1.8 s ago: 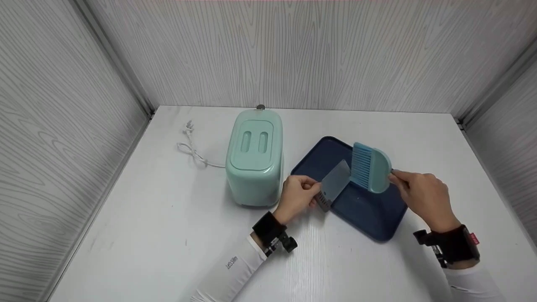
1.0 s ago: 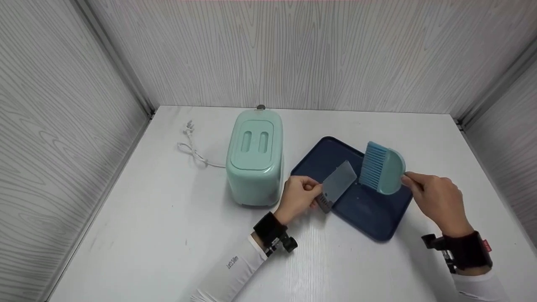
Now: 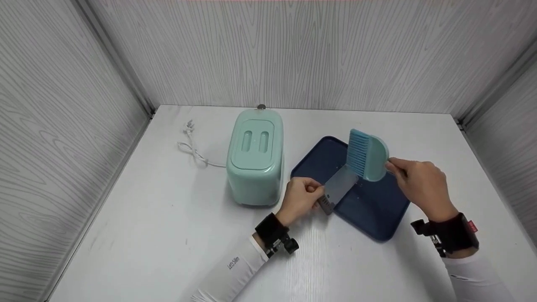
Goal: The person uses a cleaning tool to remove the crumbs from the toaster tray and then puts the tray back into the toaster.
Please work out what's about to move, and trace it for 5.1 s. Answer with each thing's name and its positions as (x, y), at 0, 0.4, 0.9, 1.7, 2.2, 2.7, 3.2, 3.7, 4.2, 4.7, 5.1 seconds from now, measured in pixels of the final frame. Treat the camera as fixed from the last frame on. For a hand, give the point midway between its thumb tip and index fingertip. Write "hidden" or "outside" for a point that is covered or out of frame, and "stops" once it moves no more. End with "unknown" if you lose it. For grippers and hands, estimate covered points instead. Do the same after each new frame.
teal hand brush: (376, 159) (379, 164) (380, 170) (382, 166) (371, 173) (364, 179) (365, 183) (371, 182) (377, 176) (383, 173) (385, 170)
metal toaster crumb tray: (339, 186) (339, 185) (338, 186) (337, 185) (334, 188) (326, 193) (328, 189) (333, 187) (335, 185) stops
right hand: (384, 160) (384, 164) (387, 171) (390, 167) (381, 172) (375, 177) (373, 181) (379, 181) (384, 179) (389, 174) (391, 171)

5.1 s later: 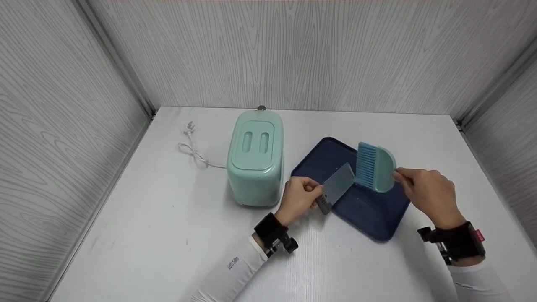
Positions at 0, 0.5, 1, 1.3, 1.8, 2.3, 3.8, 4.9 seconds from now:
teal hand brush: (384, 170) (390, 167) (381, 162) (377, 163) (372, 169) (380, 171) (390, 167) (382, 173)
right hand: (391, 171) (397, 168) (390, 162) (386, 163) (380, 168) (387, 170) (399, 168) (390, 173)

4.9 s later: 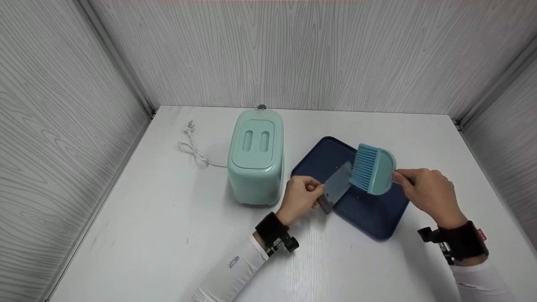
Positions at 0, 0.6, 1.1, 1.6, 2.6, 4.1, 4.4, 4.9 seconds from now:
teal hand brush: (382, 172) (388, 170) (394, 170) (384, 178) (374, 186) (385, 173) (387, 172) (395, 169)
right hand: (390, 172) (396, 170) (403, 169) (394, 177) (383, 186) (393, 174) (396, 173) (403, 171)

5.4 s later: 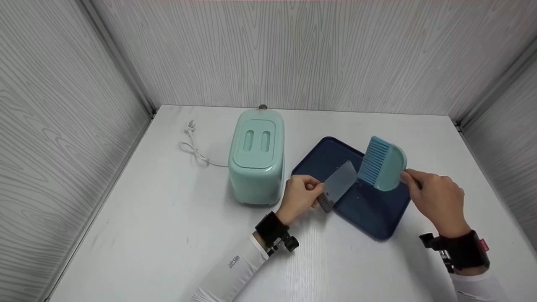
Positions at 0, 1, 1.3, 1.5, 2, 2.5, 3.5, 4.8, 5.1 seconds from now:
teal hand brush: (391, 169) (400, 173) (401, 176) (404, 177) (413, 181) (430, 178) (450, 186) (445, 194) (445, 195)
metal toaster crumb tray: (338, 184) (334, 179) (330, 180) (327, 180) (317, 185) (312, 187) stops
left hand: (321, 183) (315, 183) (310, 186) (307, 188) (300, 196) (295, 199) stops
right hand: (400, 171) (416, 182) (417, 187) (420, 189) (428, 194) (443, 191) (461, 197) (457, 204) (456, 207)

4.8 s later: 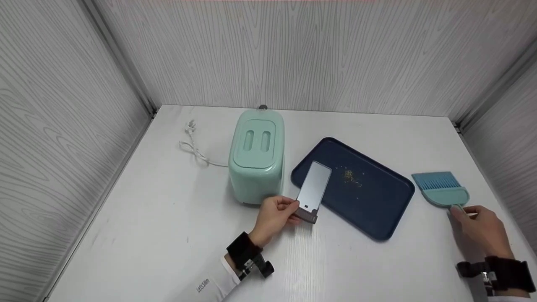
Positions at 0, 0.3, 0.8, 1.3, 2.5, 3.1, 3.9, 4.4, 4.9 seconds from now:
metal toaster crumb tray: (314, 190) (313, 191) (313, 190) (309, 189) (309, 187) (313, 186) (316, 188) (315, 194) (311, 207)
left hand: (295, 200) (295, 200) (294, 200) (291, 200) (292, 199) (297, 199) (300, 200) (295, 193) (272, 174)
right hand: (457, 205) (455, 208) (453, 210) (440, 195) (344, 200) (318, 211) (312, 209) (313, 218) (308, 233)

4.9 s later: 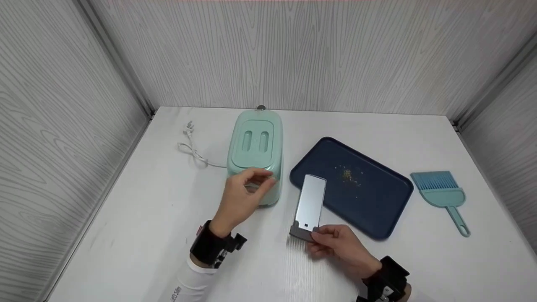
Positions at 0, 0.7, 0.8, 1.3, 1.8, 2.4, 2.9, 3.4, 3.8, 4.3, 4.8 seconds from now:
metal toaster crumb tray: (310, 206) (296, 219) (294, 220) (283, 232) (276, 239) (266, 243) (260, 242) (257, 239) (256, 237) stops
left hand: (271, 175) (249, 159) (251, 161) stops
right hand: (307, 233) (296, 246) (294, 248) (285, 260) (279, 268) (270, 271) (265, 270) (262, 268) (260, 266) stops

